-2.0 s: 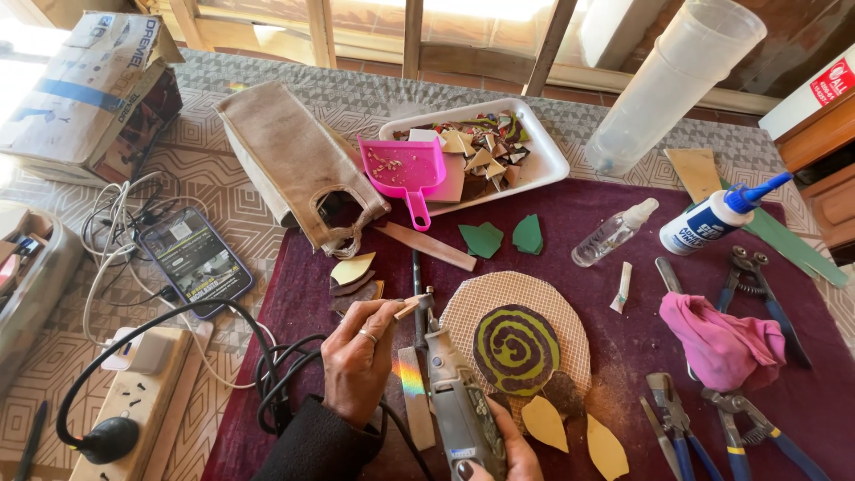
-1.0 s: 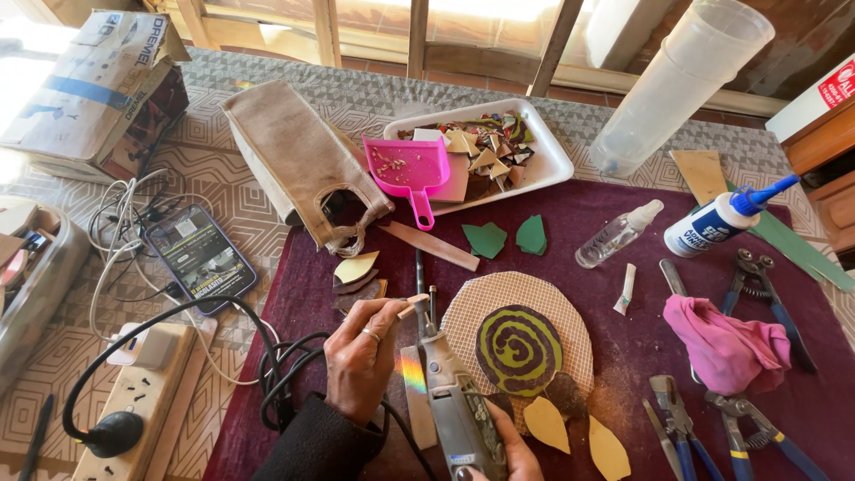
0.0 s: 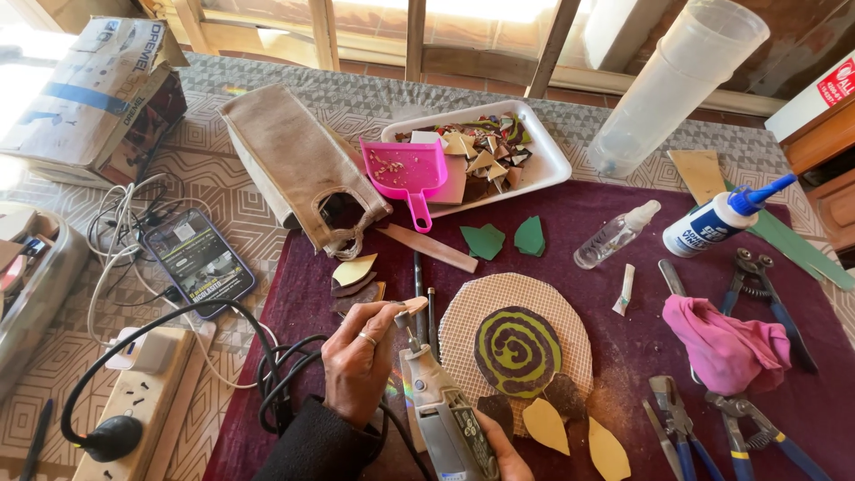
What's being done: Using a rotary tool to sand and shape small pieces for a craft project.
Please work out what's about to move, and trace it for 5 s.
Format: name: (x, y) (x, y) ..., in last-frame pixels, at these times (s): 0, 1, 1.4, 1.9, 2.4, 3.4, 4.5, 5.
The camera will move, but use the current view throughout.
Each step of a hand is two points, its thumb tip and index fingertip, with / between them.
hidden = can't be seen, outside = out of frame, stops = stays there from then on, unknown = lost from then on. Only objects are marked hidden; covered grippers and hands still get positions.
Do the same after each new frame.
gray Dremel rotary tool: (446, 421) (466, 409) (464, 413) (464, 415) (476, 406) (487, 406) (414, 433) (560, 406)
dark brown leaf-shaped tile piece: (413, 306) (406, 314) (402, 313) (404, 313) (409, 311) (411, 303) (381, 400) (435, 326)
left hand: (394, 320)/(397, 300) (394, 319)/(393, 303) (394, 319)/(392, 302) (395, 320)/(393, 303) (403, 326)/(394, 301) (411, 322)/(406, 288) (385, 410)/(401, 388) (439, 337)/(443, 327)
right hand: (472, 457)/(468, 405) (477, 456)/(482, 399) (472, 459)/(477, 400) (472, 458)/(479, 401) (482, 452)/(495, 396) (503, 438)/(483, 399) (434, 426)/(451, 411) (529, 421)/(599, 382)

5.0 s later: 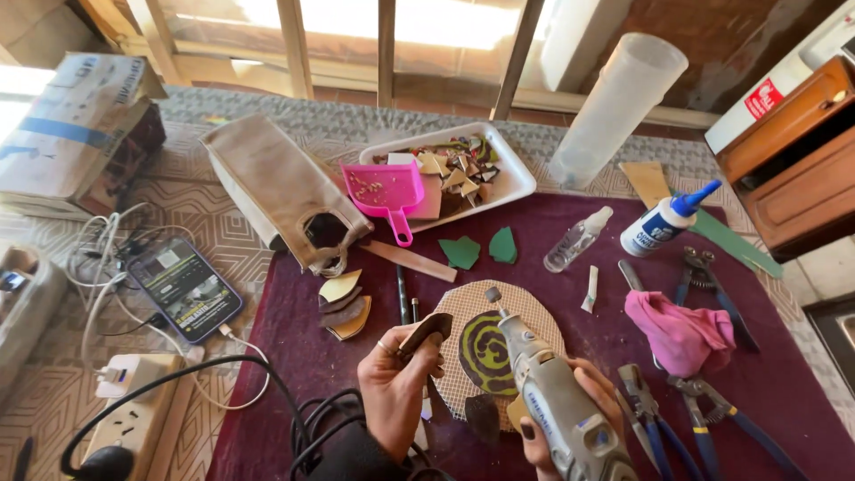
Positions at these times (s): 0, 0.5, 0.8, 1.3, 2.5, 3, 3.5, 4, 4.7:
gray Dremel rotary tool: (558, 404) (514, 419) (515, 414) (512, 416) stops
left hand: (431, 343)/(434, 333) (436, 348)/(438, 339) (437, 350)/(438, 342) (440, 348)/(438, 344) stops
right hand: (529, 421)/(593, 376) (491, 460)/(543, 416) (495, 446)/(547, 404) (493, 450)/(543, 405) (487, 456)/(540, 410) stops

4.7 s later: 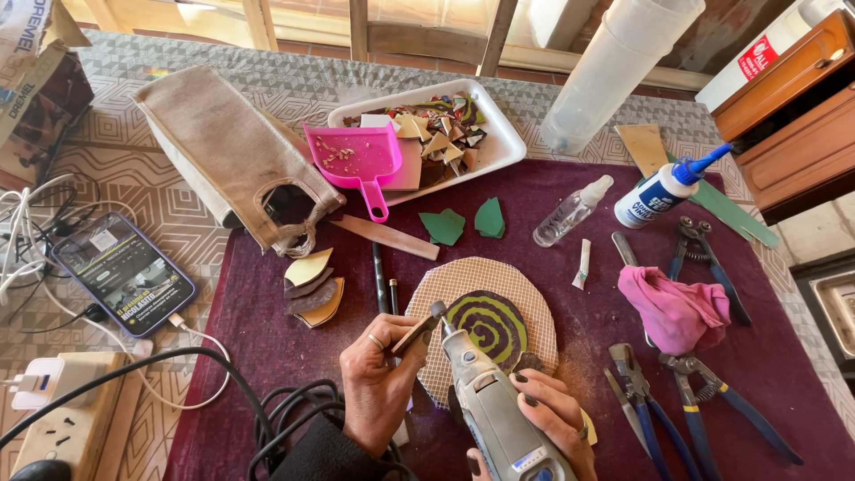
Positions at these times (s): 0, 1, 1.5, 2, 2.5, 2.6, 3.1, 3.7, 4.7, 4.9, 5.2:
gray Dremel rotary tool: (494, 412) (493, 417) (483, 422) (473, 427) (483, 422) (485, 420) (481, 424) (458, 438) (477, 422) (520, 405) (528, 401)
left hand: (426, 338)/(421, 339) (427, 338)/(420, 340) (427, 337)/(417, 339) (427, 337)/(417, 340) (426, 336)/(417, 339) (427, 336)/(418, 339) (429, 338)/(418, 340) (428, 336)/(417, 338) (430, 340)/(419, 340) (429, 338)/(429, 329) (421, 328)/(433, 317)
right hand: (472, 448)/(524, 401) (472, 453)/(528, 406) (466, 467)/(520, 418) (462, 477)/(511, 425) (460, 471)/(511, 419) (466, 462)/(520, 413) (464, 465)/(514, 411) (474, 468)/(497, 435) (471, 469)/(511, 421) (492, 442)/(548, 392) (501, 430)/(557, 377)

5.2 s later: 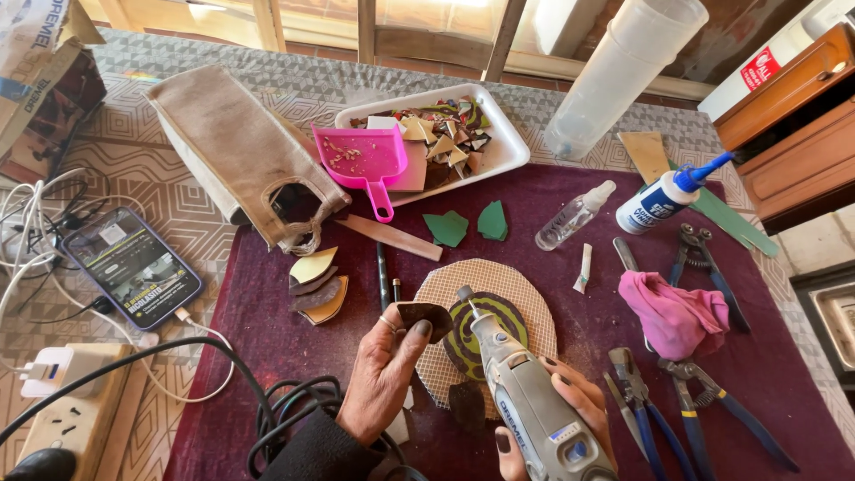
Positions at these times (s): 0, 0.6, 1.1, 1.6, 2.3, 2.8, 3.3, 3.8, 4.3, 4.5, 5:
left hand: (426, 327)/(438, 316) (419, 324)/(414, 299) (415, 321)/(409, 298) (414, 319)/(409, 297) (416, 320)/(411, 297) (419, 323)/(413, 299) (423, 326)/(416, 300) (426, 329)/(423, 305) (426, 330)/(425, 308) stops
right hand: (503, 430)/(560, 378) (507, 424)/(557, 373) (498, 426)/(541, 377) (493, 431)/(535, 381) (492, 431)/(532, 381) (492, 433)/(533, 382) stops

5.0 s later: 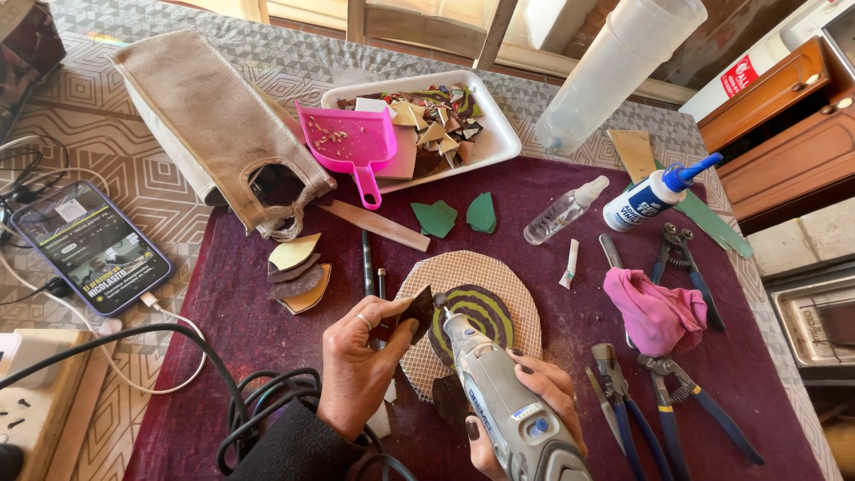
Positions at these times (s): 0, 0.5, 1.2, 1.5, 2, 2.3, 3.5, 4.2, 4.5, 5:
gray Dremel rotary tool: (501, 394) (500, 394) (493, 397) (478, 402) (483, 398) (482, 401) (478, 406) (492, 398) (490, 399) (485, 402)
dark brown leaf-shaped tile piece: (418, 310) (419, 310) (411, 305) (407, 300) (405, 300) (403, 300) (398, 300) (396, 299) (403, 315) (403, 317)
left hand: (414, 324)/(411, 303) (416, 324)/(413, 302) (406, 318)/(404, 293) (404, 316)/(399, 291) (404, 316)/(399, 292) (400, 315)/(394, 291) (397, 314)/(391, 292) (398, 313)/(384, 277) (406, 322)/(404, 315) (409, 325)/(404, 323)
right hand: (478, 418)/(524, 372) (476, 419)/(523, 371) (470, 422)/(514, 374) (458, 426)/(499, 379) (461, 423)/(504, 372) (459, 430)/(500, 379) (458, 430)/(500, 380) (465, 423)/(516, 380) (467, 427)/(520, 387) (461, 430)/(513, 389)

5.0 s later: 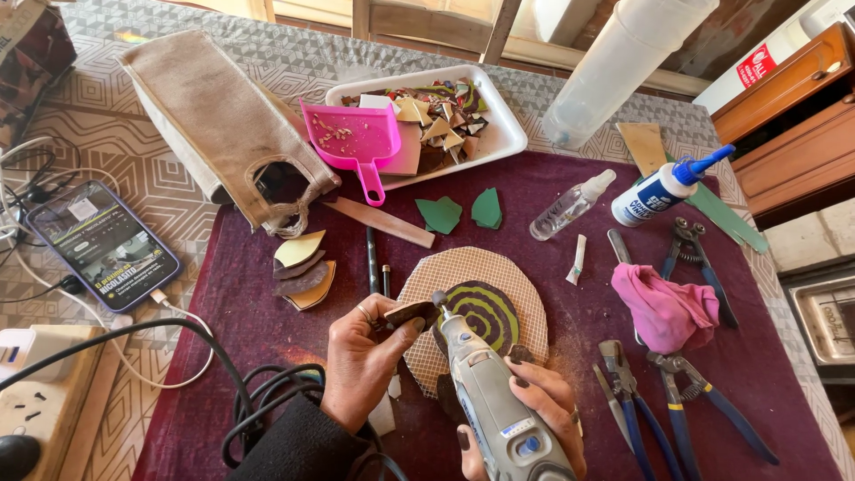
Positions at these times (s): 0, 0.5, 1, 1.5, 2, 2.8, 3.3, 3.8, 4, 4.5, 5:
gray Dremel rotary tool: (493, 400) (490, 403) (487, 406) (475, 416) (461, 422) (507, 397) (511, 401) (503, 400) stops
left hand: (418, 322)/(413, 319) (421, 326)/(410, 328) (422, 328)/(411, 328) (423, 332)/(412, 332) (420, 332)/(408, 333) (408, 316)/(400, 298) (414, 318)/(407, 296) (415, 319)/(411, 301) stops
right hand: (469, 426)/(520, 386) (465, 433)/(517, 391) (460, 436)/(513, 393) (445, 450)/(501, 406) (439, 454)/(493, 412) (480, 424)/(532, 382) (484, 429)/(541, 391) (475, 429)/(529, 388) stops

